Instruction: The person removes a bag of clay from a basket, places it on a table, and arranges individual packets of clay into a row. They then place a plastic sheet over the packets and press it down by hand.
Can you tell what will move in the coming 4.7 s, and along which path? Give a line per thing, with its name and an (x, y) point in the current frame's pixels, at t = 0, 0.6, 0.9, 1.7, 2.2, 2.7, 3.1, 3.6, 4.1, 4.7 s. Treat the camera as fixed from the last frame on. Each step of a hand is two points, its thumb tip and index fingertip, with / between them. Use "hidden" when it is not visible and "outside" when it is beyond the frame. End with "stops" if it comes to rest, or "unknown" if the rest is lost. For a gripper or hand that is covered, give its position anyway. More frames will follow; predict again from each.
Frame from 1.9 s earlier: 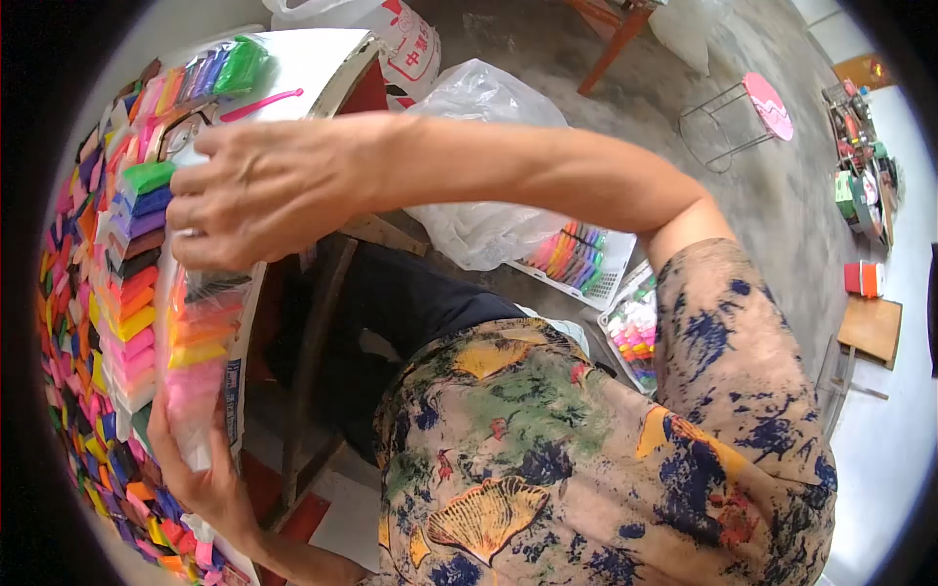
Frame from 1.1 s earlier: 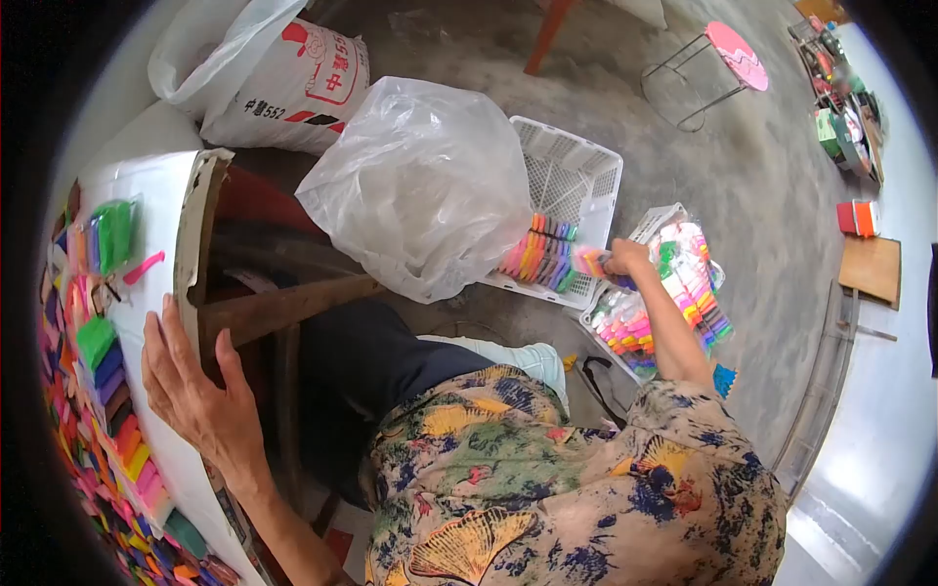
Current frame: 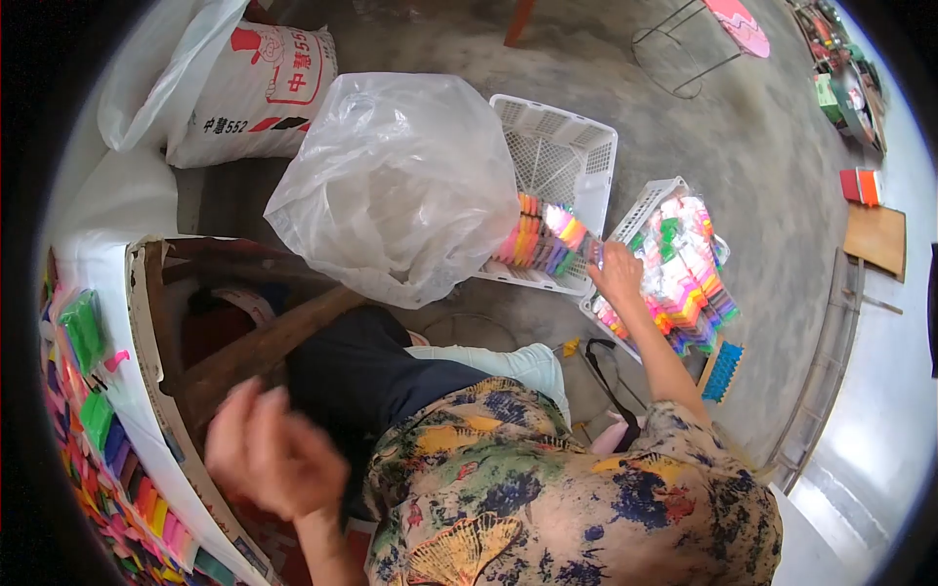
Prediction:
long clear bag of multicolored clay packets: (569, 231) (528, 288) (497, 278) (470, 280) (451, 283) (443, 288) (418, 299) (247, 449) (193, 494) (193, 548)
left hand: (279, 412)/(267, 389) (425, 261)/(427, 237) (411, 272)/(389, 241) (355, 277)/(368, 252) (354, 263)/(355, 216) (321, 279)/(347, 231) (279, 282)/(340, 219) (178, 539)/(141, 416) (237, 576)/(220, 585) outside/(224, 577)
right hand: (593, 269)/(606, 254) (597, 350)/(605, 302) (611, 327)/(622, 246) (582, 342)/(567, 257) (517, 344)/(559, 285) (494, 344)/(536, 284) (467, 398)/(517, 317) (425, 443)/(368, 372) (195, 505)/(134, 514) (162, 514)/(137, 474)

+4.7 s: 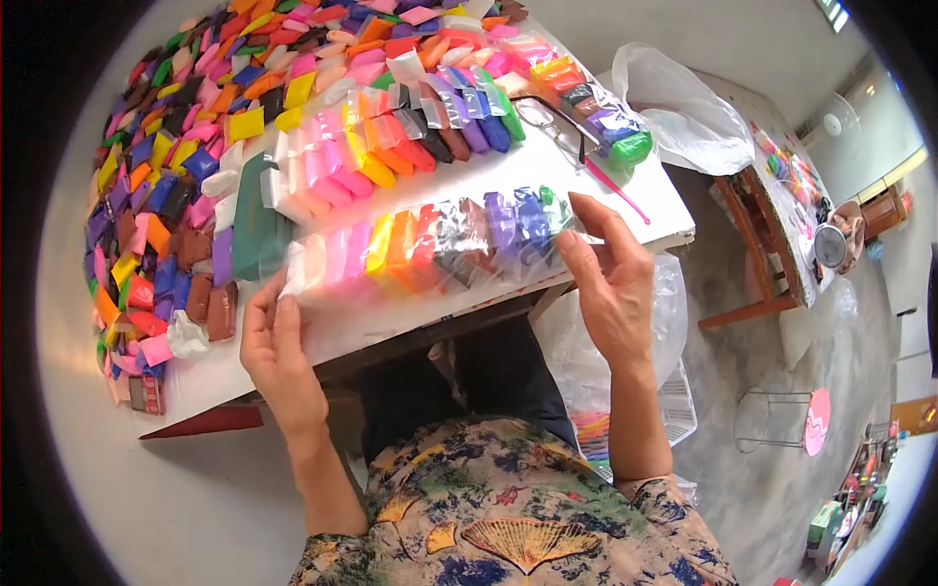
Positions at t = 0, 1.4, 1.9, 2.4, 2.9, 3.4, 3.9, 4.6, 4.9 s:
long clear bag of multicolored clay packets: (425, 246) (421, 244) (416, 239) (434, 233) (427, 232) (467, 232) (680, 412) (611, 445) (603, 435)
left hand: (280, 296)/(288, 275) (363, 217)/(356, 244) (402, 283)/(382, 213) (398, 284)/(364, 206) (415, 272)/(383, 190) (382, 294)/(377, 221) (601, 415)/(631, 343) (626, 285)/(646, 280) (623, 283)/(641, 279)
right hand: (557, 236)/(569, 203) (462, 248)/(454, 182) (439, 286)/(423, 204) (503, 229)/(505, 146) (442, 244)/(436, 168) (484, 262)/(463, 194) (685, 431)/(696, 388) (607, 471)/(621, 461) (595, 451)/(609, 440)

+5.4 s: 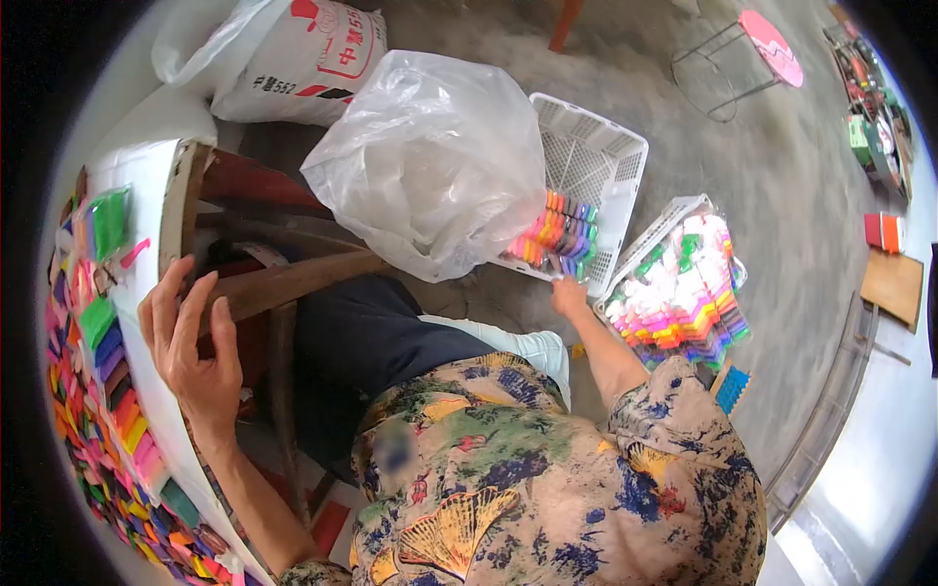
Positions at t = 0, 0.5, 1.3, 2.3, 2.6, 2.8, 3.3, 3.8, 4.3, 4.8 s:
clear plastic sheet: hidden hidden hidden hidden hidden hidden hidden (439, 182) (422, 226) (366, 312)
left hand: (208, 302)/(206, 271) (195, 436)/(167, 410) (197, 519)/(184, 512) (196, 505)/(195, 488) (198, 510)/(197, 494) (200, 511)/(200, 496) (201, 508)/(201, 493) (198, 502)/(196, 486) (220, 524)/(213, 507) (353, 299)/(331, 255)
right hand: (554, 297)/(554, 283) (513, 296)/(517, 278) (97, 352)/(97, 336) (433, 180)/(433, 164) (422, 197)/(419, 180) (420, 172)/(420, 155) (460, 162)/(457, 155) (451, 202)/(449, 200) (499, 184)/(481, 206) (388, 269)/(369, 216)

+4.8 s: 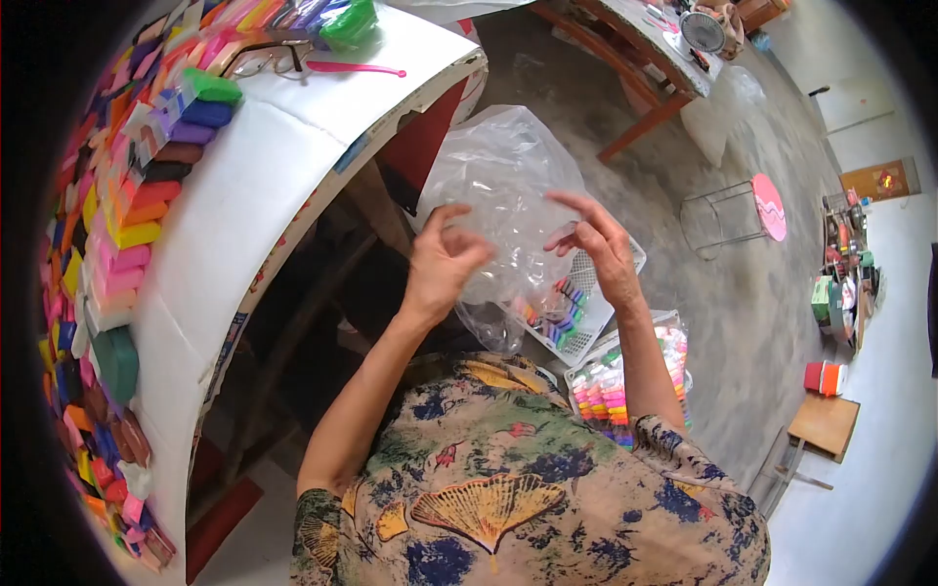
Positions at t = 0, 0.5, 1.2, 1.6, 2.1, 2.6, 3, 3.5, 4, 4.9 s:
clear plastic sheet: (501, 264) (457, 281) (452, 330) (471, 332) (468, 325) (470, 320) (395, 335) (224, 337) (202, 333) (175, 343)
left hand: (492, 250)/(472, 213) (445, 259)/(433, 240) (406, 344)/(387, 305) (438, 347)/(424, 307) (435, 365)/(415, 302) (543, 435)/(568, 407) (532, 425)/(547, 434) (201, 427)/(185, 373) (194, 413)/(169, 383) (216, 371)/(173, 340)
right hand: (572, 233)/(556, 199) (499, 283)/(503, 258) (549, 235)/(548, 233) (511, 239)/(518, 237) (545, 203)/(548, 214) (564, 220)/(528, 246) (583, 315)/(561, 223) (325, 323)/(310, 308) (328, 463)/(321, 429) (223, 291)/(219, 245)

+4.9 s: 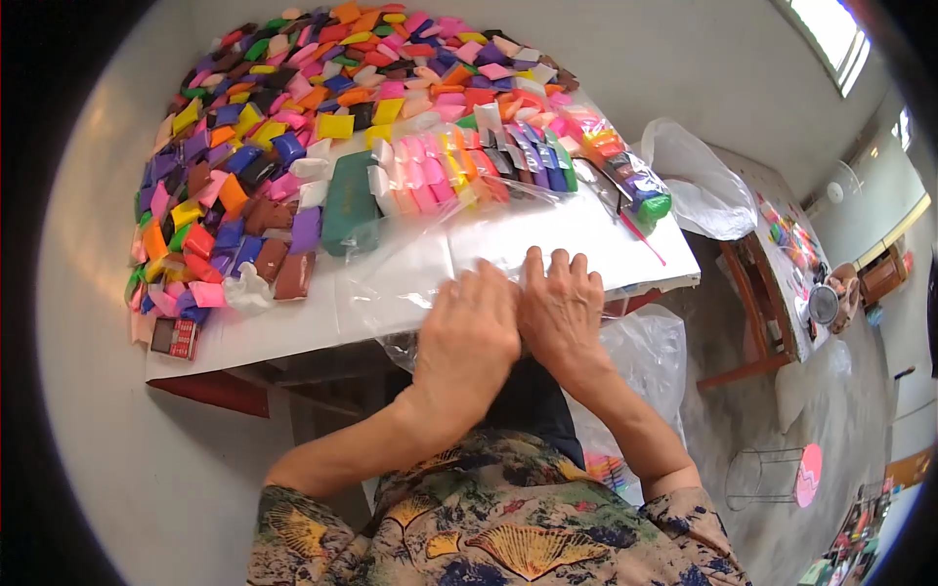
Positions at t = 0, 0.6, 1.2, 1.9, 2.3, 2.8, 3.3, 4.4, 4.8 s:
clear plastic sheet: (462, 275) (475, 284) (479, 283) (485, 288) (486, 289) (485, 297) (469, 297) (461, 295) (470, 290)
left hand: (494, 319)/(492, 277) (455, 300)/(406, 248) (467, 307)/(433, 259) (444, 278)/(389, 252) (449, 286)/(411, 247) (498, 304)/(466, 258) (447, 327)/(417, 272) (505, 285)/(495, 249) (521, 275)/(517, 240)
right hand: (511, 285)/(540, 263) (521, 285)/(562, 248) (507, 284)/(545, 246) (511, 287)/(571, 243) (506, 281)/(575, 234) (507, 275)/(560, 233) unknown

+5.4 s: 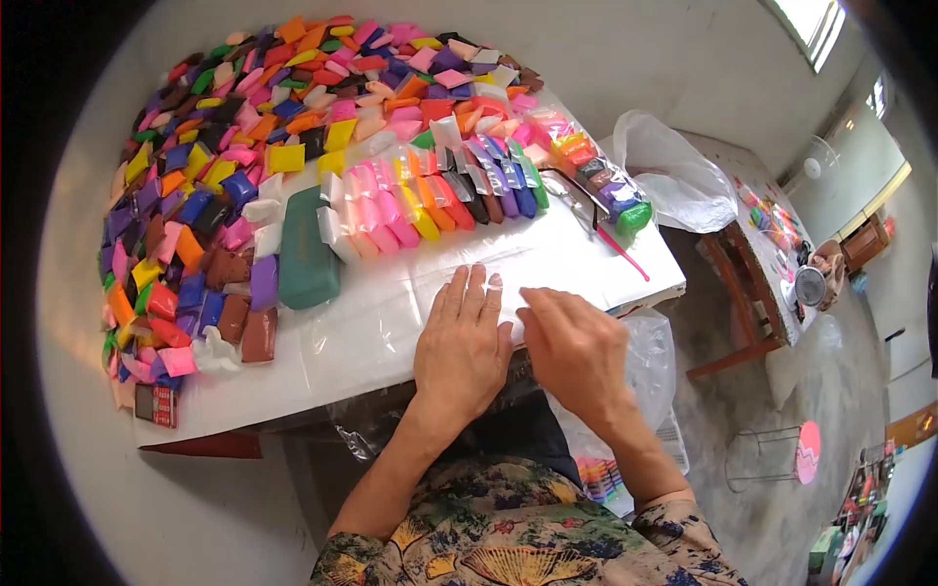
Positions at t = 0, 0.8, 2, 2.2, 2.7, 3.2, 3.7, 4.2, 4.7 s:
green and blue clay packet pair: (528, 188) (529, 175) (537, 287) (538, 262) (546, 265) stops
left hand: (507, 325)/(492, 280) (505, 325)/(504, 265) (507, 329)/(500, 269) (509, 330)/(505, 280) (512, 337)/(504, 290) (510, 354)/(503, 296) (531, 312)/(528, 273) (533, 317)/(528, 280) (525, 326)/(531, 281)
right hand: (527, 309)/(529, 289) (528, 187)/(548, 172) (535, 309)/(566, 301) (533, 285)/(566, 283) (533, 267)/(576, 268) (531, 283)/(585, 270) (545, 295)/(574, 280) (553, 198)/(574, 205) (486, 195)/(519, 205)

